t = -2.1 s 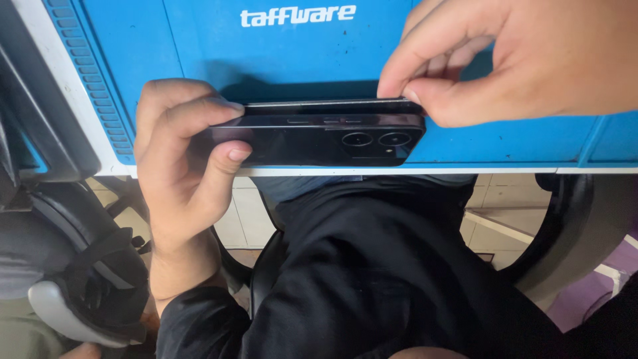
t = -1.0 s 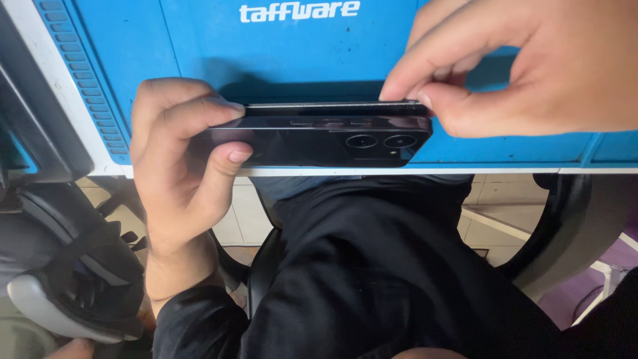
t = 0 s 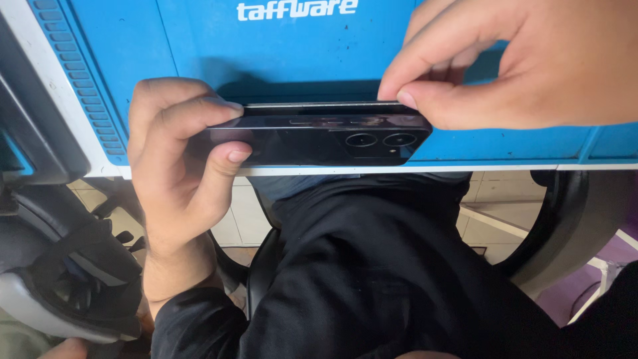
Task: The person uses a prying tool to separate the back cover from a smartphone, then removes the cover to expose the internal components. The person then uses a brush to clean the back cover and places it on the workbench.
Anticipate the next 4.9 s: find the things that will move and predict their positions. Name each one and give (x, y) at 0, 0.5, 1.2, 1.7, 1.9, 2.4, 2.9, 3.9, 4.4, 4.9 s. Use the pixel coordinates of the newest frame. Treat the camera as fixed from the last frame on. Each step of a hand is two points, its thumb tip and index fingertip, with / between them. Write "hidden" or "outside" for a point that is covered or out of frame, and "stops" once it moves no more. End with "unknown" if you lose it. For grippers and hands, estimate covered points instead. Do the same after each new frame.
black smartphone: (314, 135) (312, 135) (308, 136) (307, 136) (307, 136) (307, 135) (307, 138) (307, 136) (297, 139) (300, 137)
left hand: (256, 142)/(226, 108) (254, 142)/(224, 108) (252, 141)/(225, 107) (250, 140)/(223, 109) (250, 140)/(225, 109) (250, 141)/(224, 110) (251, 142)/(225, 108) (249, 146)/(227, 121) (241, 150)/(219, 127) (243, 148)/(220, 125)
right hand: (417, 95)/(397, 90) (431, 95)/(400, 93) (421, 98)/(393, 97) (407, 100)/(394, 99) (410, 99)/(390, 97) (419, 97)/(394, 93) (425, 99)/(394, 97) (426, 127)/(403, 101) (400, 113)/(402, 95) (440, 80)/(456, 81)

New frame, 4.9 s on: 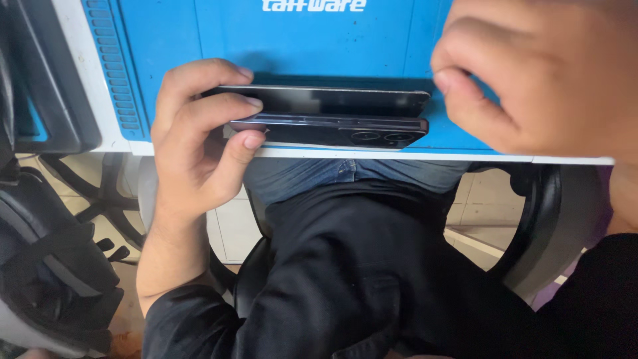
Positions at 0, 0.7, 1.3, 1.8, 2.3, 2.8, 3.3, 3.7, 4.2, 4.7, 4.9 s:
black smartphone: (322, 120) (326, 118) (327, 117) (329, 117) (325, 116) (309, 131) (316, 108) (318, 109) (318, 107) (289, 114) (293, 110)
left hand: (268, 128)/(249, 103) (270, 124)/(250, 100) (269, 125)/(249, 100) (271, 123)/(251, 98) (272, 120)/(249, 89) (248, 123)/(231, 96) (261, 117)/(239, 94) (264, 117)/(242, 96) (258, 115)/(236, 95) (218, 117)/(201, 91) (224, 116)/(203, 89)
right hand: (450, 75)/(464, 76) (431, 86)/(416, 84) (442, 85)/(416, 82) (434, 88)/(417, 84) (442, 89)/(416, 80) (433, 115)/(402, 83) (420, 71)/(430, 68) (448, 60)/(449, 69) (466, 44)/(480, 45) (417, 111)/(417, 82) (416, 81)/(426, 64)

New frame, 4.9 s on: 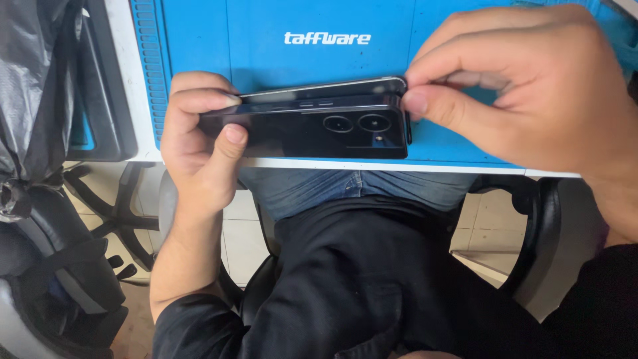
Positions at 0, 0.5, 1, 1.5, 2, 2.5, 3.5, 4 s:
black smartphone: (305, 123) (304, 138) (305, 142) (313, 121) (331, 131) stops
left hand: (246, 128)/(229, 107) (243, 129)/(234, 110) (238, 128)/(233, 108) (248, 137)/(228, 116) (276, 142)/(257, 125) (281, 136)/(264, 117) stops
right hand: (408, 98)/(415, 84) (418, 107)/(429, 111) (447, 83)/(456, 118) (420, 69)/(404, 67) (419, 92)/(416, 84) (436, 109)/(419, 99) (439, 97)/(420, 98) (427, 106)/(412, 104)

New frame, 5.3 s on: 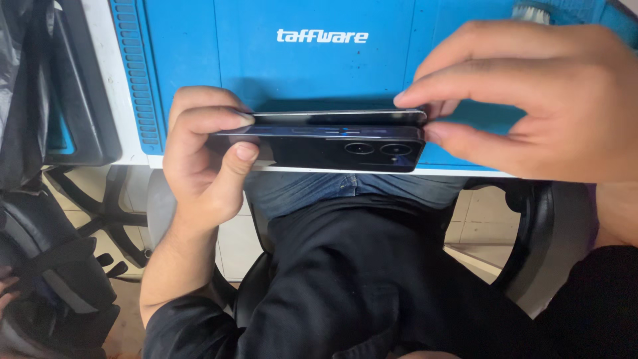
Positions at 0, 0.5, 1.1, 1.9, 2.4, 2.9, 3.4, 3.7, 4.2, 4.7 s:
black smartphone: (317, 143) (327, 131) (329, 129) (328, 128) (325, 130) (322, 137) (325, 150) (321, 154) (315, 155) (335, 155)
left hand: (257, 142)/(241, 122) (270, 143)/(252, 129) (273, 141)/(252, 125) (272, 141)/(251, 125) (265, 141)/(246, 123) (255, 140)/(239, 123) (249, 154)/(234, 128) (244, 158)/(229, 131) (258, 163)/(244, 148) (261, 159)/(252, 132)
right hand: (436, 124)/(415, 98) (435, 82)/(451, 81) (416, 95)/(414, 89) (434, 97)/(435, 69) (432, 105)/(428, 67) (449, 77)/(450, 41) (448, 86)/(434, 29) (455, 111)/(414, 85) (378, 65)/(382, 68) (427, 88)/(421, 94)

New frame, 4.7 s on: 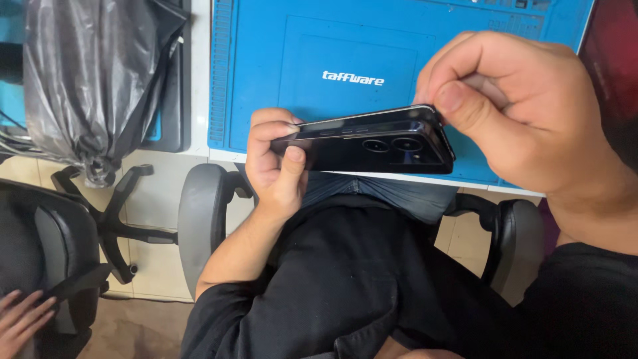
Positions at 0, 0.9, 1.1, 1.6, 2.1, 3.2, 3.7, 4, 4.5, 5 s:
black smartphone: (361, 144) (351, 144) (348, 143) stops
left hand: (298, 150)/(291, 130) (296, 166)/(286, 148) stops
right hand: (433, 89)/(428, 97) (399, 82)/(388, 82) (397, 86)/(386, 85) (406, 90)/(385, 87) (401, 86)/(382, 77) (393, 76)/(380, 72) (407, 79)/(380, 51) (393, 80)/(385, 44) (409, 88)/(409, 50) (399, 79)/(400, 49)

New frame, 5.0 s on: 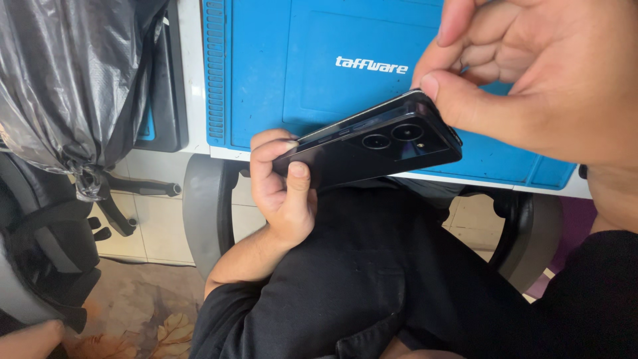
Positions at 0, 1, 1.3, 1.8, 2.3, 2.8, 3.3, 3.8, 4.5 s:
right hand: (434, 77)/(440, 39) (434, 85)/(451, 45) (436, 88)/(461, 36) (453, 71)/(459, 37) (436, 91)/(443, 40) (463, 94)/(454, 41) (439, 109)/(439, 92) (443, 94)/(451, 93) (472, 92)/(477, 122)

